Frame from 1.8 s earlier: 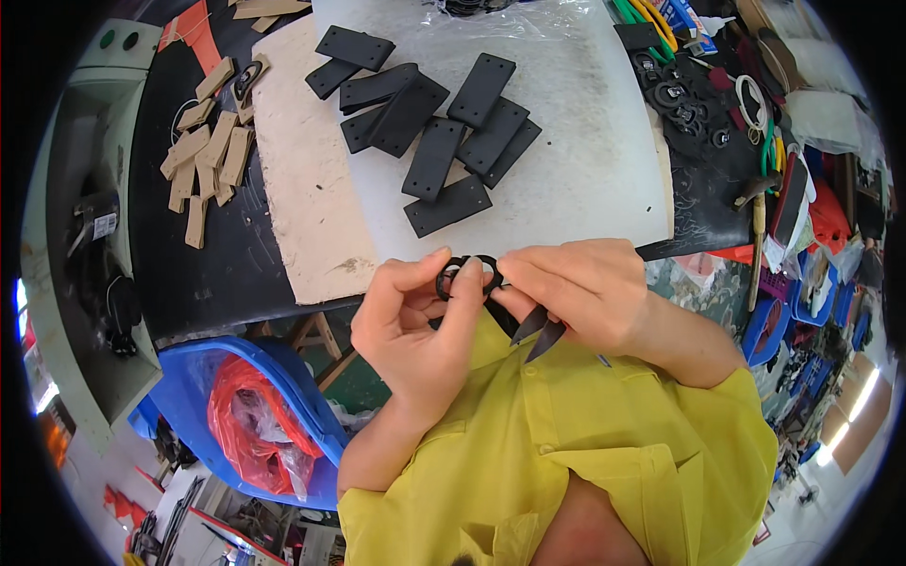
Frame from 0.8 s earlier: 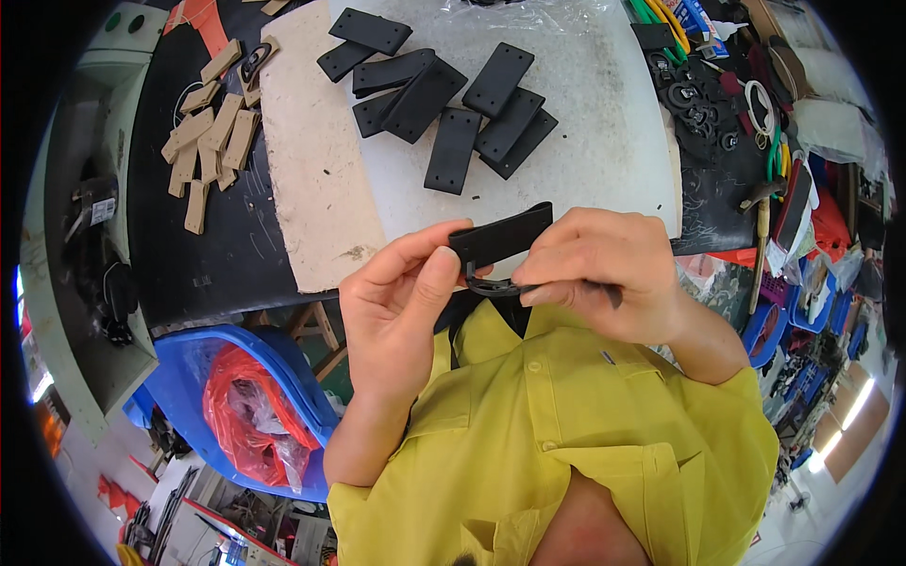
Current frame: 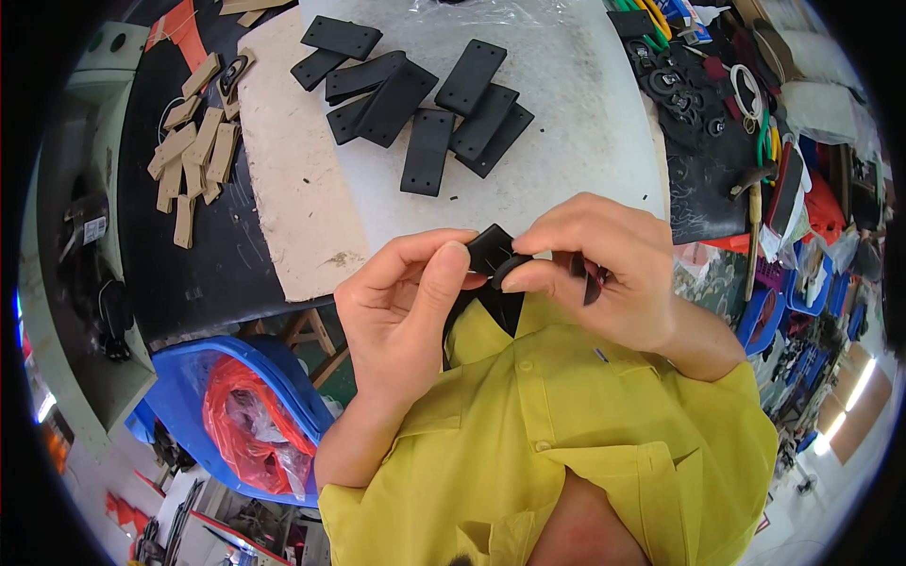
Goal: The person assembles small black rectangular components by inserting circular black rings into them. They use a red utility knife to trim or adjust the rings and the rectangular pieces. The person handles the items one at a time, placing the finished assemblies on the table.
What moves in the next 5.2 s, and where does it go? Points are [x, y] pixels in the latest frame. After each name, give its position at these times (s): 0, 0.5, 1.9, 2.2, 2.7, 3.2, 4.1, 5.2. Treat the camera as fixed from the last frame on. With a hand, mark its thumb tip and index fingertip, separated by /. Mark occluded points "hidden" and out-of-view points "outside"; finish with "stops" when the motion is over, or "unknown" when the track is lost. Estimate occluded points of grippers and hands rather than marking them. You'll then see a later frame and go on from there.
red-handled thread snips: [589, 276] [586, 249] [572, 229] [563, 204] [579, 284] [568, 224] [570, 219] [564, 212]
black double-ring buckle: [510, 267] [508, 269] [494, 235] [493, 220] hidden hidden hidden [494, 230]
black rectangular strip with holes: [488, 250] [503, 262] [492, 229] [492, 225] [469, 249] [496, 280] [471, 250] [493, 225]
left hand: [454, 252]/[468, 233] [479, 268]/[480, 249] [481, 256]/[443, 180] [482, 239]/[448, 169] [449, 249]/[452, 232] [492, 266]/[490, 251] [463, 240]/[456, 228] [488, 244]/[477, 208]
right hand: [519, 268]/[532, 247] [512, 292]/[524, 251] [509, 266]/[527, 255] [506, 227]/[523, 241] [529, 260]/[519, 223] [516, 222]/[520, 226] [548, 239]/[539, 212] [526, 218]/[524, 202]

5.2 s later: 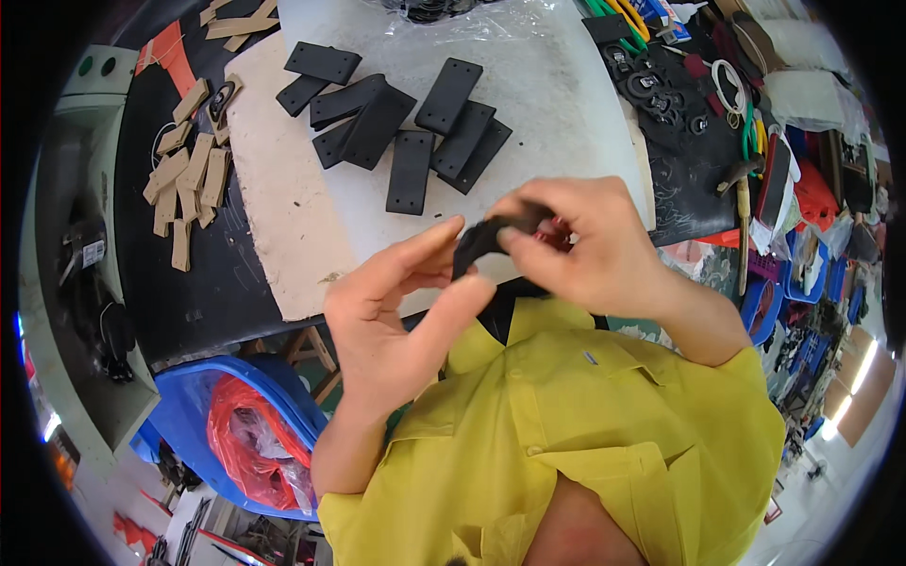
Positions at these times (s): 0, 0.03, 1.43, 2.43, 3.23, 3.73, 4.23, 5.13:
red-handled thread snips: [546, 225] [542, 238] [529, 247] [578, 185] outside [587, 70] [555, 243] [555, 222]
black double-ring buckle: [479, 247] [479, 247] hidden [499, 251] hidden hidden hidden hidden
black rectangular strip with holes: [478, 241] [483, 247] [474, 209] [491, 249] hidden hidden hidden hidden
black double-ring buckle: hidden hidden hidden hidden [430, 9] [467, 77] [455, 224] [447, 242]
left hand: [473, 260]/[462, 226] [472, 267]/[462, 234] [420, 235]/[453, 203] [448, 246]/[453, 238] [423, 21]/outside [451, 102]/[440, 75] [449, 213]/[443, 198] [444, 236]/[426, 220]
right hand: [510, 233]/[507, 217] [512, 243]/[508, 227] [522, 253]/[514, 232] [528, 231]/[515, 233] outside [503, 92]/[497, 67] [494, 246]/[497, 201] [492, 241]/[493, 221]

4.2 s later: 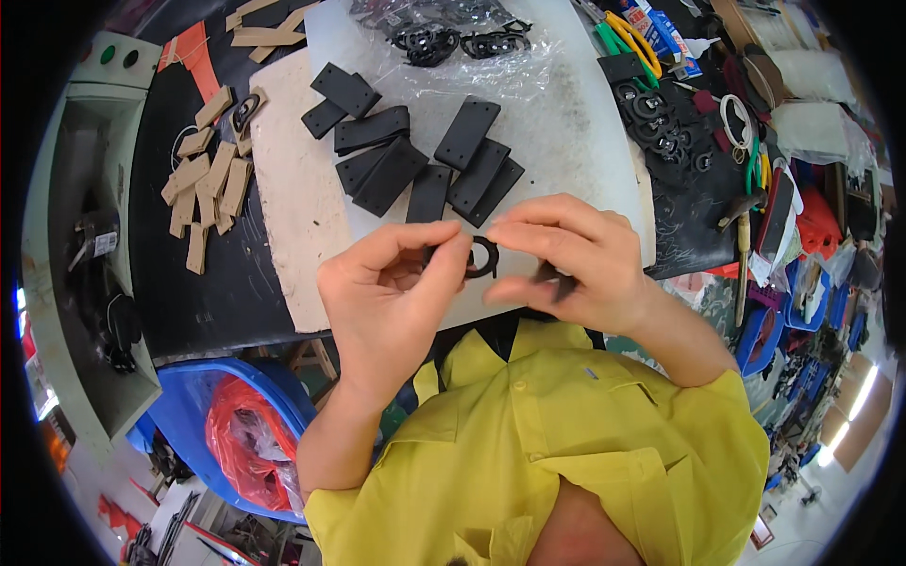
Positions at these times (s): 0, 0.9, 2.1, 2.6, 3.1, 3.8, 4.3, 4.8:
red-handled thread snips: [556, 279] [558, 258] [591, 231] [529, 280] [562, 326] [554, 238] [563, 291] [559, 263]
black double-ring buckle: [466, 256] [458, 271] [517, 226] [427, 262] [448, 347] [475, 274] [475, 295] [477, 285]
black rectangular strip with holes: [392, 175] [392, 175] [401, 197] [428, 210] [436, 227] [466, 254] [461, 275] [472, 278]
left hand: [461, 246]/[456, 231] [455, 266]/[439, 250] [367, 212]/[359, 202] [381, 224]/[383, 200] [393, 253]/[404, 221] [446, 301]/[445, 264] [436, 280]/[444, 255] [467, 299]/[456, 247]
right hand: [501, 278]/[506, 238] [499, 272]/[501, 254] [529, 241]/[520, 218] [501, 268]/[446, 259] [494, 340]/[470, 324] [492, 265]/[492, 249] [492, 298]/[506, 282] [488, 296]/[492, 259]

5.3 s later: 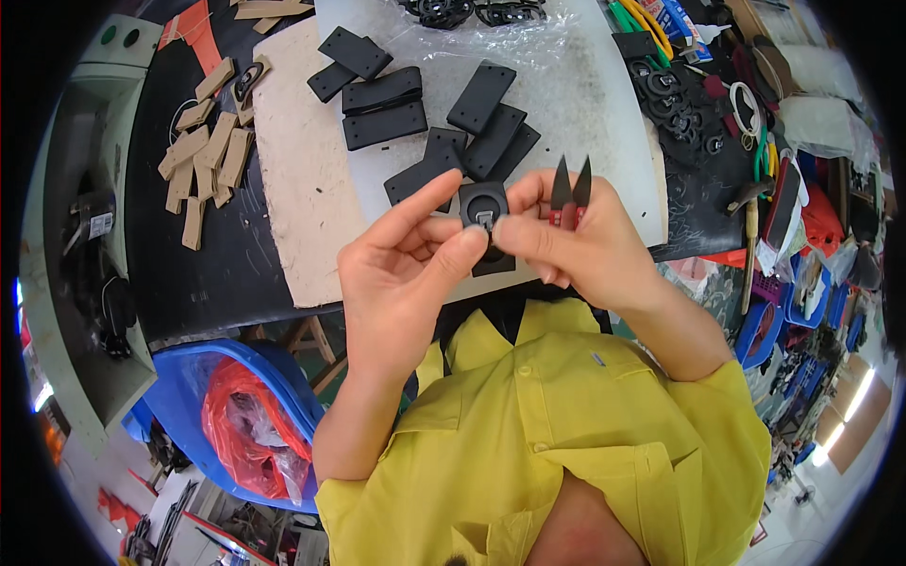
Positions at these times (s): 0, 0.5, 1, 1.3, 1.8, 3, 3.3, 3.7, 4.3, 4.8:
red-handled thread snips: [569, 201] [552, 320] [571, 237] [563, 255] [563, 271] [564, 269] [563, 240] [551, 279] [526, 202] [544, 208]
black rectangular strip with holes: [486, 228] [478, 247] [484, 272] [489, 270] [500, 279] [463, 306] [461, 267] [468, 256] [453, 218] [463, 246]
left hand: [473, 236]/[450, 178] [439, 245]/[452, 223] [488, 272]/[478, 250] [493, 283]/[483, 265] [499, 293]/[490, 272] [470, 290]/[472, 273] [458, 258]/[450, 241] [465, 253]/[457, 231] [446, 235]/[433, 215] [440, 257]/[450, 242]
right hand: [501, 227]/[510, 224] [527, 274]/[503, 252] [511, 234]/[512, 232] [516, 259]/[510, 252] [523, 280]/[520, 270] [566, 285]/[543, 264] [542, 261]/[532, 237] [525, 296]/[506, 285] [489, 235]/[477, 206] [546, 231]/[517, 184]

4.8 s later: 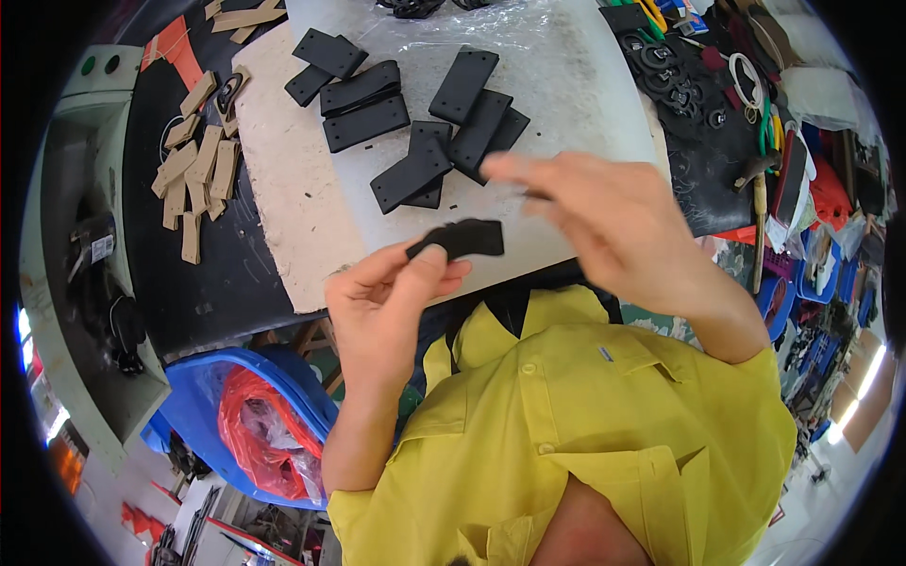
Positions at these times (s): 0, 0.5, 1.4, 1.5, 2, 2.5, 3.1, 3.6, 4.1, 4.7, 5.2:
red-handled thread snips: [538, 195] [570, 228] [557, 229] [554, 221] [590, 180] [714, 74] [556, 34] [569, 20] [546, 248] [581, 209] [545, 272]
black double-ring buckle: hidden hidden [479, 212] [474, 209] [498, 239] hidden hidden hidden hidden hidden hidden
black rectangular strip with holes: [457, 241] [456, 231] [484, 197] [480, 196] [493, 233] hidden hidden hidden hidden hidden hidden
black double-ring buckle: hidden hidden hidden hidden hidden hidden [477, 69] [469, 32] [448, 225] [476, 235] [455, 236]
left hand: [433, 253]/[444, 236] [429, 250]/[442, 228] [452, 240]/[447, 190] [445, 246]/[438, 195] [456, 230]/[456, 201] [424, 23]/[412, 11] [477, 101]/[460, 35] [452, 53]/[426, 12] [452, 217]/[440, 188] [474, 243]/[461, 214] [452, 246]/[427, 217]
right hand: [542, 219]/[507, 173] [552, 234]/[535, 214] [518, 233]/[521, 226] [516, 240]/[523, 236] [533, 209]/[520, 216] [690, 63]/[684, 58] [503, 35]/[500, 45] [510, 25]/[515, 39] [520, 248]/[524, 198] [519, 239]/[510, 206] [510, 251]/[509, 227]

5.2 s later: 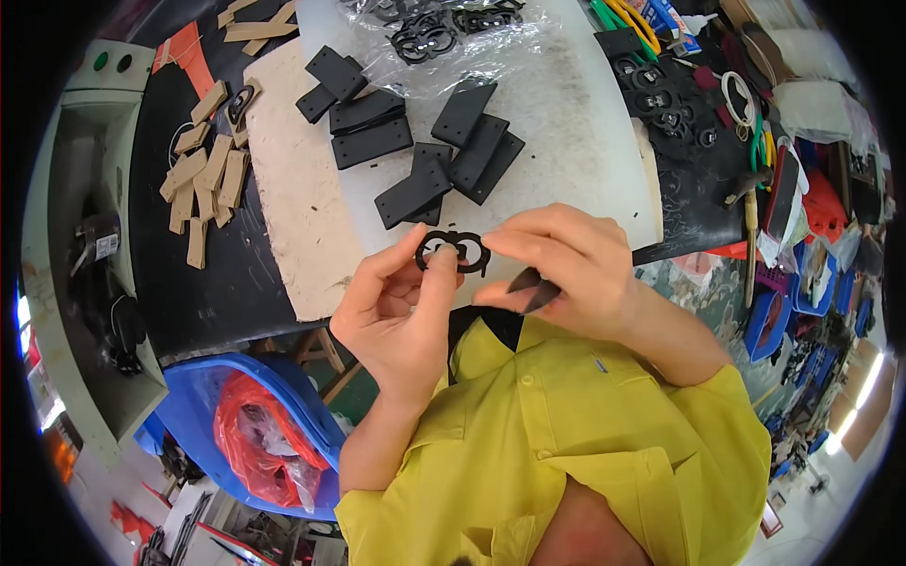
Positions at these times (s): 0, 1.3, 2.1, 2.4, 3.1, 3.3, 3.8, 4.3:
red-handled thread snips: [537, 287] [559, 242] [565, 270] [559, 253] [573, 251] [567, 256] [562, 261] [540, 222]
black double-ring buckle: [453, 252] [470, 279] [493, 280] [481, 269] [478, 246] [481, 246] hidden hidden
black rectangular strip with holes: hidden [464, 252] [488, 269] [480, 262] [473, 264] [475, 270] [488, 268] [482, 279]
left hand: [450, 261]/[427, 234] [423, 287]/[423, 256] [463, 289]/[461, 266] [472, 290]/[448, 231] [451, 286]/[446, 241] [449, 280]/[448, 243] [488, 285]/[475, 251] [476, 268]/[473, 259]
right hand: [504, 267]/[503, 245] [502, 282]/[483, 258] [493, 297]/[512, 262] [493, 303]/[507, 271] [507, 266]/[508, 241] [503, 256]/[504, 242] [512, 247]/[507, 243] [501, 236]/[497, 227]

